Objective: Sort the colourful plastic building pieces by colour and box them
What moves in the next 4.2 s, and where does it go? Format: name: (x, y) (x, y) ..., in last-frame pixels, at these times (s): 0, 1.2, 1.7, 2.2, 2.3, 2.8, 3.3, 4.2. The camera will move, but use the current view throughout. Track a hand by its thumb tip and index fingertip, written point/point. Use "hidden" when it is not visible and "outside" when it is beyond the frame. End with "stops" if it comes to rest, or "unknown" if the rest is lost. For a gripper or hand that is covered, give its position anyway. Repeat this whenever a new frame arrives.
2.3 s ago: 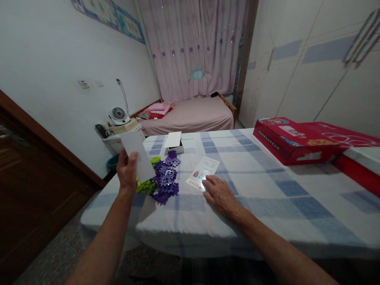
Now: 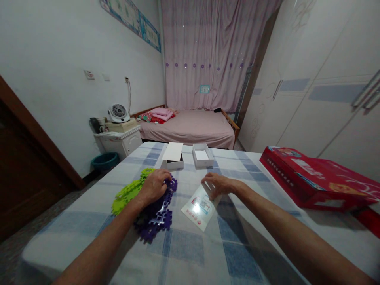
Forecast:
flat white printed lid: hidden (209, 200) (220, 188) (204, 148) (201, 151) (196, 152) (200, 151) (200, 151)
left hand: (163, 184)/(171, 181) (205, 225)/(208, 203) (201, 207)/(199, 187) (198, 210)/(201, 190) (198, 210)/(201, 192) (199, 213)/(202, 195) (198, 212)/(202, 196) (199, 205)/(198, 196)

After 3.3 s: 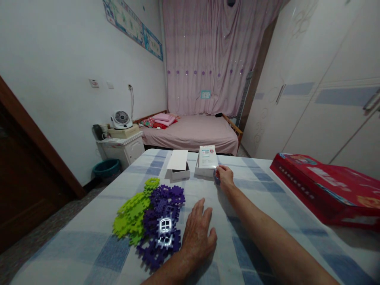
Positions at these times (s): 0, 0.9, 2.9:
left hand: (209, 231)/(212, 211) (209, 222)/(208, 210) (209, 222)/(207, 213)
right hand: (215, 167)/(217, 166) (270, 251)/(264, 245) unknown

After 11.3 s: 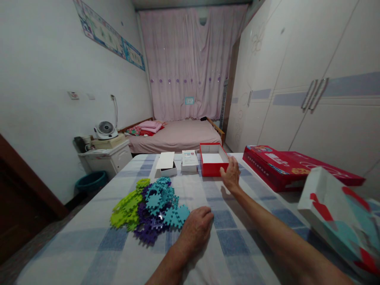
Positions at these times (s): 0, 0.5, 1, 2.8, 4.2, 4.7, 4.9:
white lid with red and teal pattern: (341, 218) (341, 218) (342, 219) (377, 197) (216, 149) (216, 153) (216, 153)
left hand: (211, 220)/(216, 219) (192, 213)/(195, 209) (201, 214)/(204, 212) (201, 215)/(206, 213) (199, 216)/(205, 211) stops
right hand: (221, 168)/(227, 157) (244, 196)/(240, 180) (374, 256)/outside (374, 249)/(367, 245) (226, 153)/(223, 156) (254, 165)/(253, 163) (274, 172)/(275, 169)

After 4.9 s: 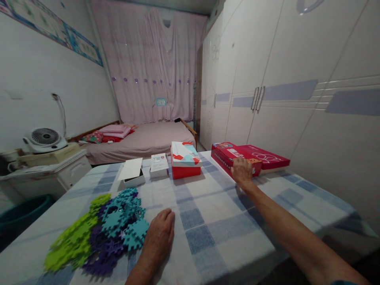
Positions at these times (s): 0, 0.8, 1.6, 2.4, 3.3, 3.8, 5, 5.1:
red printed box with hinged lid: (234, 158) (236, 173) (241, 199) (248, 204) (244, 211) (201, 187) (147, 166) (141, 173)
bunch of orange plastic gears: hidden hidden hidden (237, 200) (240, 211) (207, 193) (148, 199) (145, 207)
left hand: (169, 222)/(175, 214) (169, 221)/(175, 215) (219, 214)/(229, 205) (223, 217)/(232, 207) (256, 266)/(259, 244) (166, 209)/(159, 199) (154, 210)/(157, 211) (158, 209)/(160, 211)
right hand: (233, 165)/(234, 162) (240, 184)/(240, 184) (235, 210)/(224, 207) unknown

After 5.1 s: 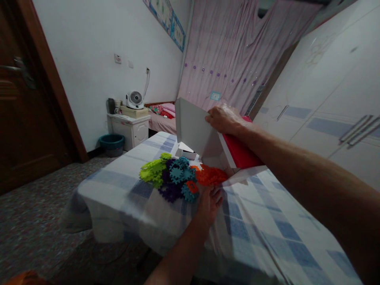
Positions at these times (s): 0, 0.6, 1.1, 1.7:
red printed box with hinged lid: (224, 150) (222, 150) (229, 150) (228, 160)
left hand: (212, 184)/(211, 186) (213, 183)/(212, 186) (213, 182)/(213, 183) (221, 187)/(220, 190)
right hand: (208, 116)/(209, 121) (206, 114)/(209, 118) (203, 113)/(205, 118) (211, 127)/(212, 131)

